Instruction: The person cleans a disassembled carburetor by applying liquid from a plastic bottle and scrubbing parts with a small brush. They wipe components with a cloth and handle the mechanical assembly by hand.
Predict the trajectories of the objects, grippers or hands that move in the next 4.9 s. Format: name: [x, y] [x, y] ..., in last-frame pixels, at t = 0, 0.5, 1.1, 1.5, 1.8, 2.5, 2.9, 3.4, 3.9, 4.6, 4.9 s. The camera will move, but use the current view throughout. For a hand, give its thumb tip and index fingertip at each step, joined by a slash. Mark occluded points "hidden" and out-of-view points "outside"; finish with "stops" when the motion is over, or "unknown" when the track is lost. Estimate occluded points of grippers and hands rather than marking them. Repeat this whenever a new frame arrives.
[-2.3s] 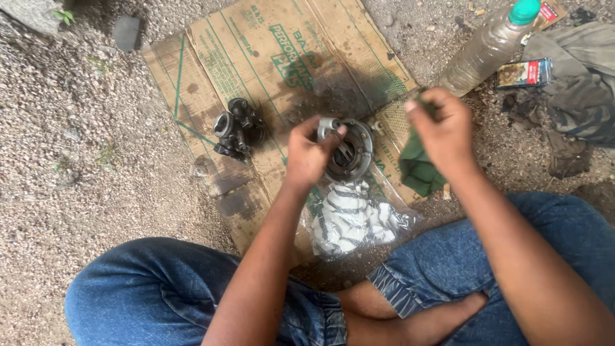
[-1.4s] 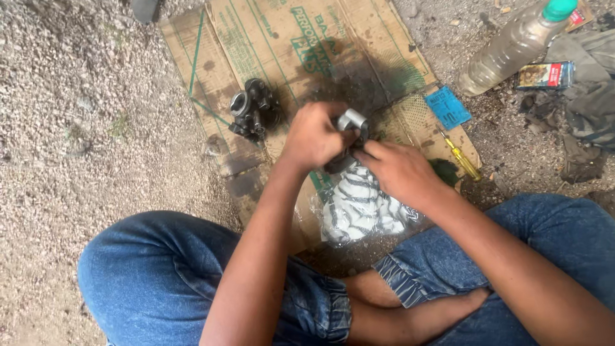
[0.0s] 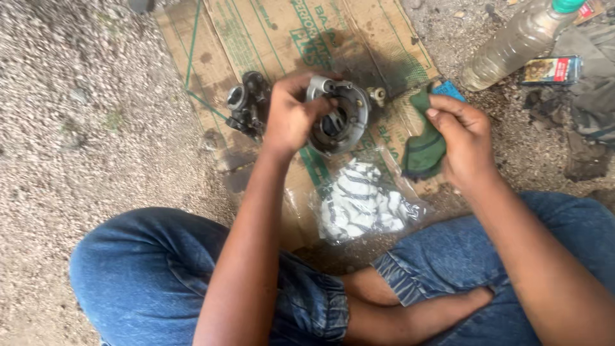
round silver carburetor housing: [338, 115] [340, 133] [351, 134] [355, 88] [341, 87] [343, 89] [346, 94] [344, 90] [346, 89] [341, 91] [356, 92]
green cloth: [424, 142] [415, 151] [423, 148] [378, 154] [387, 153] [407, 152] [418, 151] [411, 143] [427, 139] [385, 140] [397, 145]
left hand: [329, 108]/[338, 82] [337, 128]/[343, 109] [354, 127]/[347, 69] [346, 90]/[329, 42] [327, 86]/[315, 69] [330, 84]/[321, 77] [331, 88]/[323, 77] [331, 86]/[322, 78] [331, 85]/[318, 73] [333, 66]/[319, 62] [353, 83]/[352, 70]
right hand: [429, 115]/[423, 102] [366, 159]/[359, 150] [375, 163]/[368, 159] [370, 131]/[364, 119] [356, 132]/[353, 119] [362, 125]/[355, 114] [353, 131]/[347, 121] [347, 137]/[341, 122] [360, 128]/[352, 115] [379, 103]/[367, 85] [384, 119]/[372, 113]

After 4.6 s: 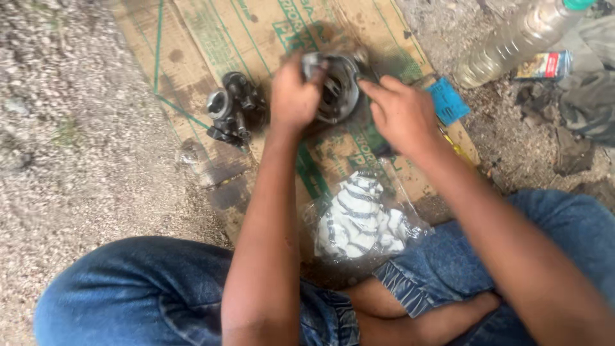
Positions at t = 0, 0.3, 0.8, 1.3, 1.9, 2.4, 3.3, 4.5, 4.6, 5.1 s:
round silver carburetor housing: [332, 88] [348, 91] [362, 90] [351, 96] [362, 88] [360, 68] [365, 58] [377, 89] [375, 90] [373, 73]
green cloth: [381, 142] [392, 146] [421, 138] [406, 133] [422, 130] [374, 128] [384, 94] [390, 74] [388, 75] [393, 124]
left hand: [324, 62]/[308, 56] [346, 81]/[344, 65] [356, 87]/[352, 73] [365, 84]/[351, 66] [381, 85]/[354, 74] [349, 41]/[342, 42] [329, 35]/[346, 39] [372, 70]/[372, 74] [368, 69]/[370, 74] [374, 73]/[351, 31]
right hand: [373, 103]/[361, 83] [378, 118]/[366, 111] [363, 145]/[348, 132] [394, 104]/[373, 93] [360, 136]/[353, 119] [372, 107]/[356, 89] [384, 91]/[380, 51] [385, 93]/[380, 74] [382, 99]/[375, 79] [391, 102]/[390, 74]

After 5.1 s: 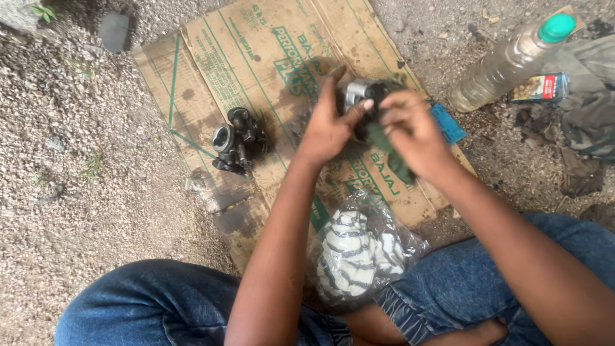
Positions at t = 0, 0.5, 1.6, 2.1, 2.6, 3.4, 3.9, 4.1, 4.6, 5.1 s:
round silver carburetor housing: [365, 106] [372, 125] [361, 131] [361, 131] [361, 131] [361, 131] [361, 131] [361, 131] [361, 131] [339, 144]
green cloth: [391, 151] [448, 103] [399, 154] [406, 149] [402, 199] [430, 97] [423, 111] [452, 128] [402, 101] [380, 117]
left hand: [369, 104]/[347, 66] [361, 160]/[390, 120] [392, 156]/[386, 150] [368, 140]/[371, 143] [391, 113]/[387, 112] [421, 147]/[408, 113] [455, 184]/[453, 164] [462, 200]/[467, 176] [323, 141]/[320, 138] [329, 147]/[337, 142]
right hand: [388, 129]/[385, 104] [481, 78]/[483, 44] [412, 147]/[412, 137] [425, 134]/[430, 121] [387, 191]/[358, 181] [430, 113]/[429, 116] [462, 113]/[434, 109] [489, 116]/[458, 96] [383, 117]/[385, 86] [349, 141]/[362, 91]

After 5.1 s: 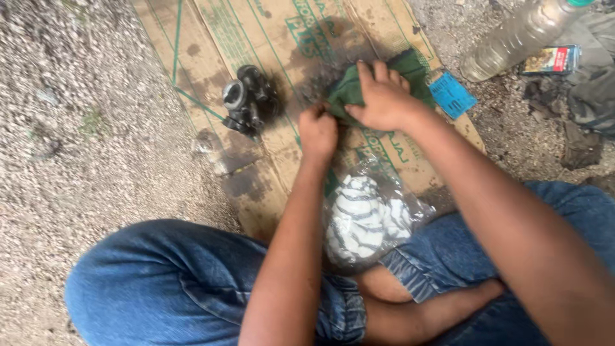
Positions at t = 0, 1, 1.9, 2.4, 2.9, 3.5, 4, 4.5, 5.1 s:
round silver carburetor housing: [346, 104] [354, 113] [475, 130] [440, 143] [421, 127] [418, 135] [385, 139] [387, 129] [375, 107]
green cloth: [380, 86] [399, 103] [438, 167] [395, 166] [443, 114] [447, 135] [414, 97] [431, 98] [375, 100]
left hand: [328, 116]/[335, 112] [335, 121]/[342, 117] [357, 108]/[354, 90] [357, 123]/[362, 120] [370, 108]/[364, 96] [387, 114]/[363, 116] [359, 127]/[347, 106] [358, 112]/[338, 98] [348, 92]/[334, 80]
right hand: [349, 110]/[363, 59] [351, 98]/[359, 79] [487, 105]/[464, 101] [445, 111]/[423, 106] [438, 104]/[415, 97] [433, 107]/[414, 107] [388, 127]/[389, 103] [442, 94]/[430, 92] [369, 132]/[367, 126]

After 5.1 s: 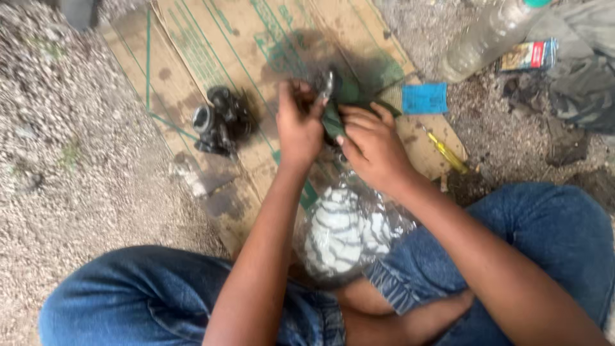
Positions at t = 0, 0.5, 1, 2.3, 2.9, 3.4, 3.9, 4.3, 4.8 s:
round silver carburetor housing: [334, 120] [345, 122] [351, 114] [361, 111] [351, 119] [345, 138] [329, 111] [333, 114] [332, 125]
green cloth: [348, 108] [354, 94] [373, 102] [378, 128] [416, 80] [354, 115] [402, 106] [396, 115] [396, 115]
yellow screwdriver: [448, 154] [448, 154] [448, 154] [448, 154] [448, 154] [448, 154] [448, 154] [448, 154] [400, 110]
left hand: [322, 101]/[307, 90] [339, 103]/[327, 90] [345, 110]/[332, 95] [351, 106]/[337, 94] [331, 98]/[320, 95] [332, 94]/[323, 91] [298, 74]/[298, 71] [303, 73]/[303, 68] [312, 92]/[306, 84]
right hand: [345, 140]/[343, 134] [362, 118]/[360, 108] [364, 128]/[370, 124] [360, 162]/[366, 164] [409, 87]/[421, 85] [364, 124]/[354, 117] [435, 114]/[427, 92] [448, 113]/[464, 119] [415, 135]/[408, 107]

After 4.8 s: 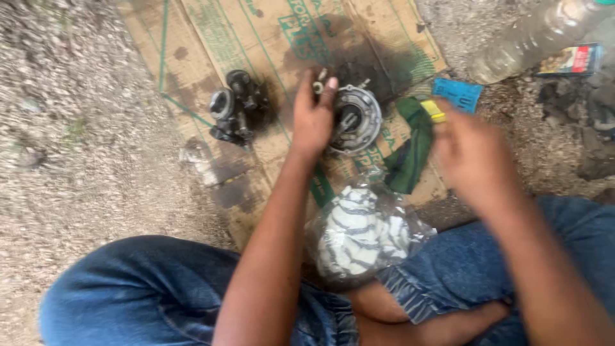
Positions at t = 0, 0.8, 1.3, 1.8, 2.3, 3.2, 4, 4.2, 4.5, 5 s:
yellow screwdriver: [432, 111] [385, 135] [390, 134] [388, 136] [383, 144] [387, 139] [387, 137] [385, 137] [381, 132] [377, 134]
right hand: [445, 138]/[440, 106] [387, 147]/[379, 121] [389, 142]/[380, 120] [390, 153]/[381, 129] [388, 163]/[380, 133] [389, 162]/[379, 137] [390, 155]/[379, 131] [390, 156]/[378, 132] [384, 154]/[374, 128] [383, 155]/[372, 126]

